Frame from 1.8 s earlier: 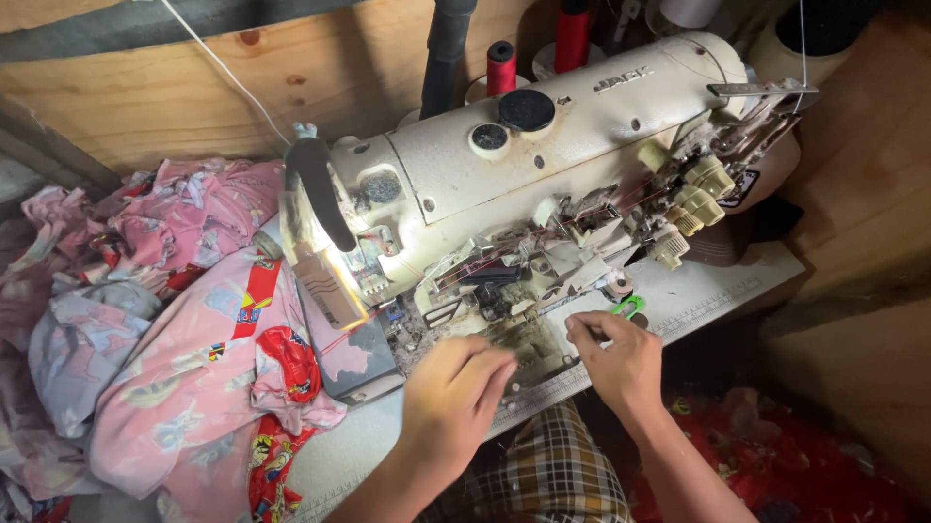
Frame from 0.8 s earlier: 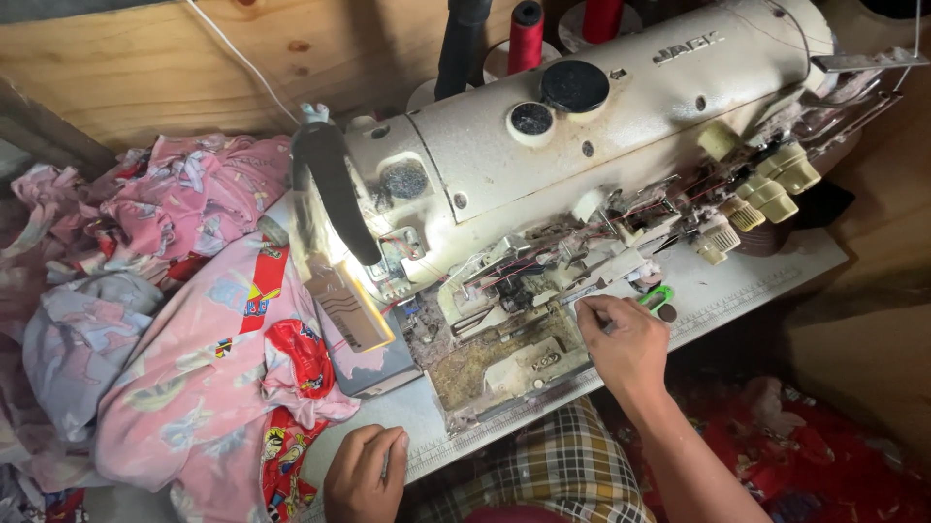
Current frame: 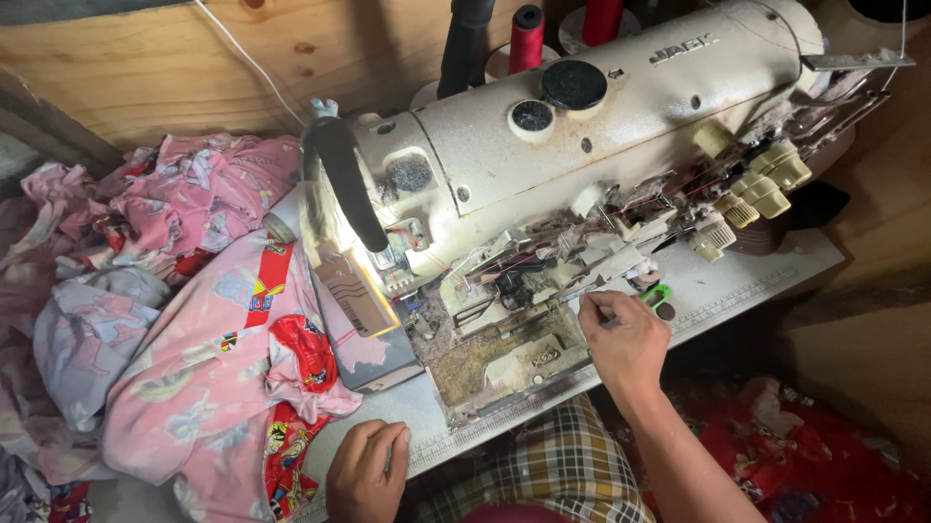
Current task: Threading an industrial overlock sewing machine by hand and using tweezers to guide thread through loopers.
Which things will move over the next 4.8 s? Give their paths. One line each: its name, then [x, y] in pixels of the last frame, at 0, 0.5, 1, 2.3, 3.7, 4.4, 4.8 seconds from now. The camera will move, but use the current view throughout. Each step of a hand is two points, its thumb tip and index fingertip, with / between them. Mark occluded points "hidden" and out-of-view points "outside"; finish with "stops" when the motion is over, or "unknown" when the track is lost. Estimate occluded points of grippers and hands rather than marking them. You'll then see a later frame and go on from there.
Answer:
white sewing thread: [582, 296] [580, 298] [578, 292] hidden [397, 364] hidden hidden
left hand: [404, 431]/[402, 428] [405, 430]/[403, 428] [405, 431]/[403, 428] [470, 426]/[468, 413] [196, 444]/[208, 452] [256, 464]/[265, 452] [426, 461]/[422, 427]
right hand: [587, 302]/[586, 303] [590, 311]/[587, 315] [583, 297]/[582, 296] [685, 327]/[677, 310] [615, 337]/[613, 320] [536, 332]/[545, 333] [469, 481]/[475, 357]

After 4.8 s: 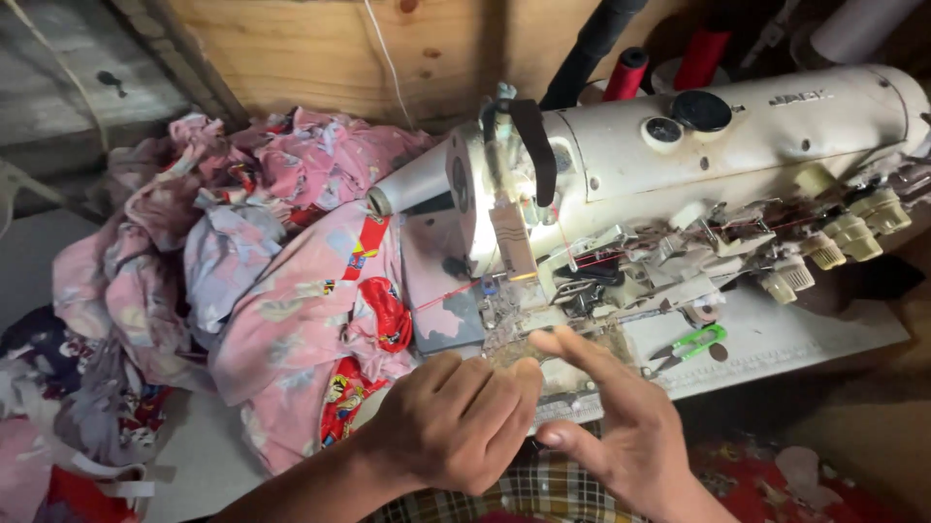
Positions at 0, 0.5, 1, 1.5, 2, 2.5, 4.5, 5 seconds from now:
white sewing thread: hidden hidden [611, 311] [607, 316] [606, 312] [628, 298] hidden [596, 439]
left hand: [537, 391]/[527, 369] [493, 325]/[487, 336] [425, 296]/[426, 292] [412, 333]/[420, 315] [412, 333]/[419, 315] [413, 338]/[423, 316] [438, 367]/[435, 360] [595, 443]/[599, 410]
right hand: [549, 433]/[562, 333] [573, 356]/[572, 343] [623, 308]/[622, 311] [613, 320]/[609, 326] [607, 317]/[606, 325] [627, 301]/[621, 294] outside/[554, 521] [604, 445]/[603, 457]

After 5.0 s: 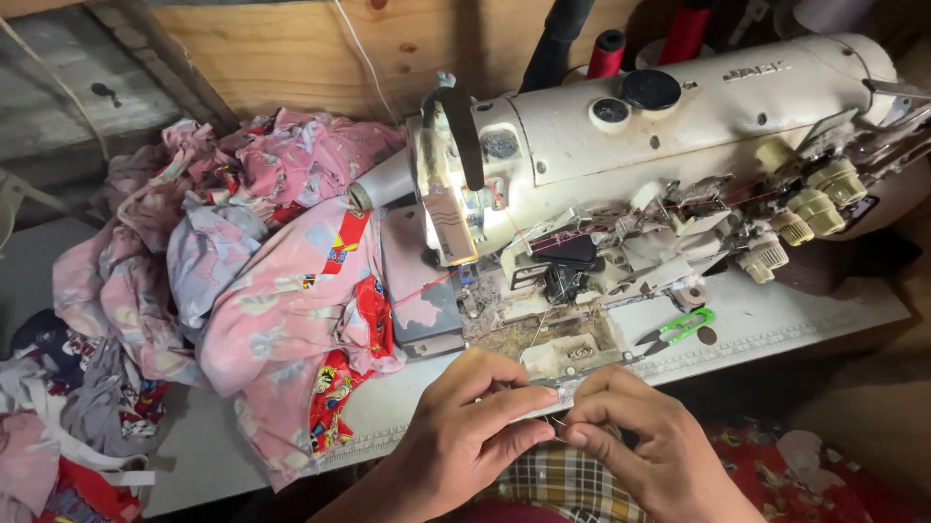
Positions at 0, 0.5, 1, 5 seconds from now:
white sewing thread: [557, 423] [524, 446] [548, 326] hidden
left hand: [549, 426]/[553, 394] [464, 423]/[466, 407] [476, 320]/[471, 326] [472, 314]/[470, 320]
right hand: [569, 429]/[571, 442] [569, 491]/[567, 485] [609, 333]/[607, 321] [553, 361]/[551, 336]

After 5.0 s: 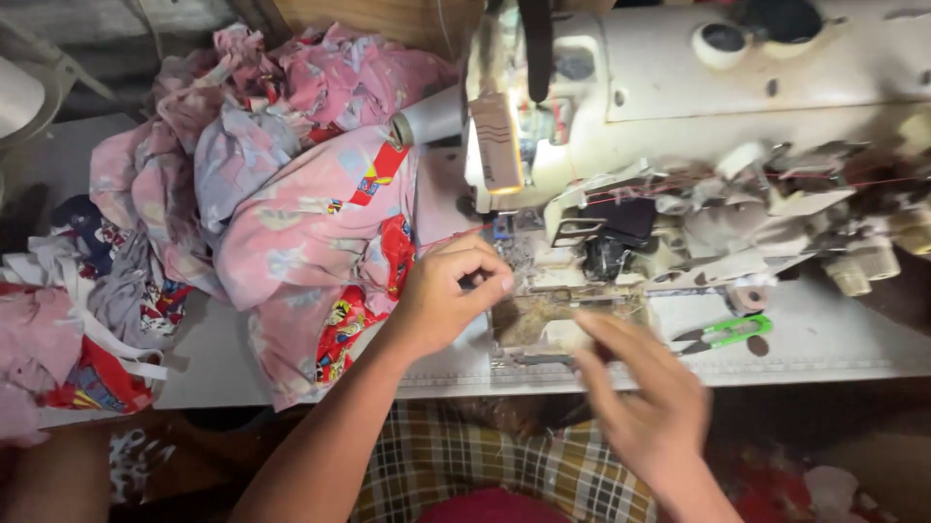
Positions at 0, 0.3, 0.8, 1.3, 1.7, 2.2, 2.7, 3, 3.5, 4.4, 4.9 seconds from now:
white sewing thread: hidden [507, 291] [541, 309] [674, 295] [624, 275] [640, 262] [643, 259] [646, 259] [638, 258] stops
left hand: [508, 279]/[504, 286] [495, 278]/[496, 280] [503, 283]/[499, 290] [506, 279]/[504, 287] [567, 313]/[571, 304] [579, 303]/[575, 282] [587, 295]/[579, 279] [516, 325]/[535, 320] [435, 316]/[435, 309] stops
right hand: [592, 348]/[595, 320] [524, 308]/[526, 285] [576, 316]/[571, 311] [689, 302]/[686, 298] [633, 272]/[637, 267] [653, 271]/[653, 266] [650, 272]/[648, 264] [654, 272]/[649, 264] [648, 263]/[638, 262] [646, 265]/[633, 268] [641, 259]/[632, 274]

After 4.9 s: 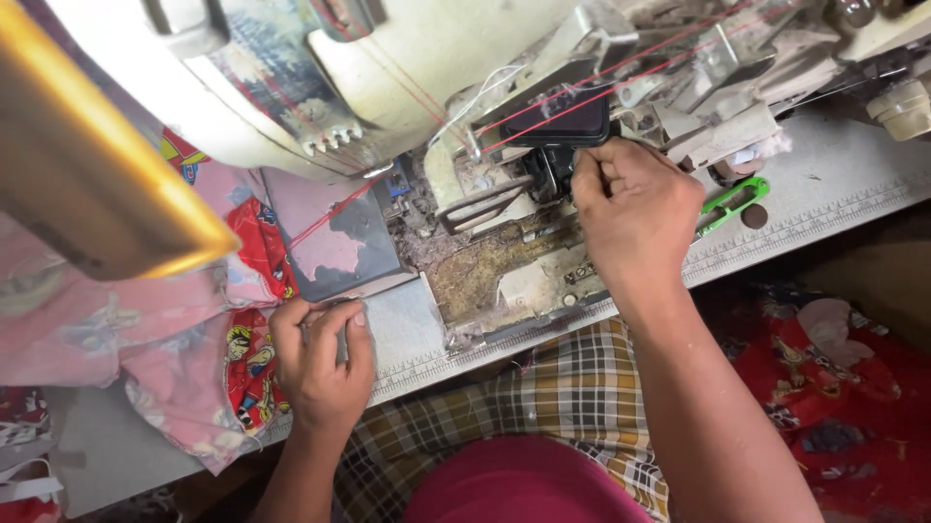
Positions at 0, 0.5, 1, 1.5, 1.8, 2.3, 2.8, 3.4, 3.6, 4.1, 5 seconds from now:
right hand: [590, 154]/[583, 178] [596, 156]/[591, 187] [591, 164]/[580, 174] [592, 165]/[579, 175] [587, 155]/[580, 180] [588, 154]/[586, 167] [582, 158]/[582, 170] [590, 153]/[593, 169] [611, 159]/[613, 189] [602, 138]/[615, 197] [643, 136]/[647, 189]

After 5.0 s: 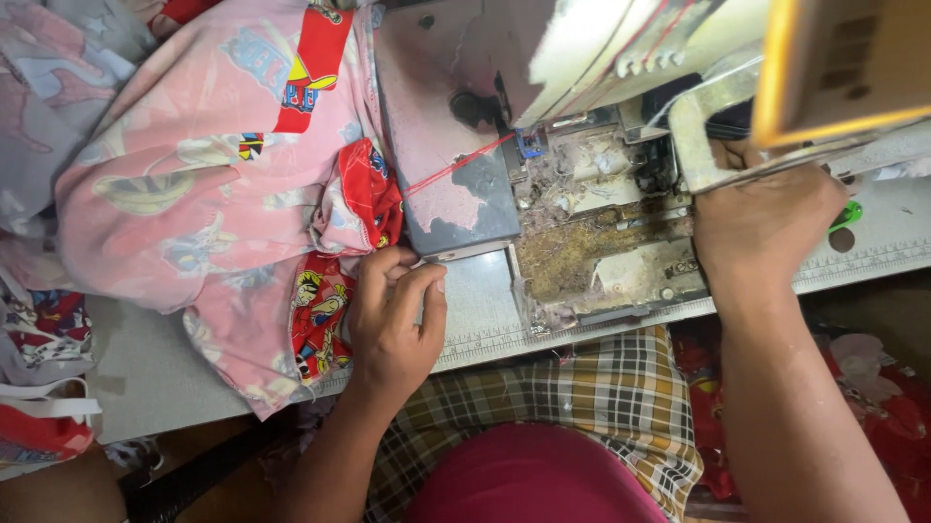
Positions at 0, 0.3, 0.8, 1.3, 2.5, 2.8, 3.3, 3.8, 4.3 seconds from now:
white sewing thread: hidden hidden hidden hidden hidden hidden hidden [811, 241] [767, 234]
left hand: [431, 272]/[439, 268] [433, 274]/[440, 269] [433, 273]/[442, 268] [434, 276]/[443, 272] [493, 310]/[499, 300] [645, 219]/[687, 168] [618, 196]/[616, 143] [605, 242]/[623, 216] [642, 161]/[675, 158]
right hand: [761, 142]/[761, 196] [749, 143]/[726, 189] [717, 175]/[707, 181] [706, 149]/[699, 151] [692, 145]/[692, 165] [691, 141]/[692, 168] [684, 154]/[688, 152] [878, 307]/[892, 287] [816, 311]/[824, 292]

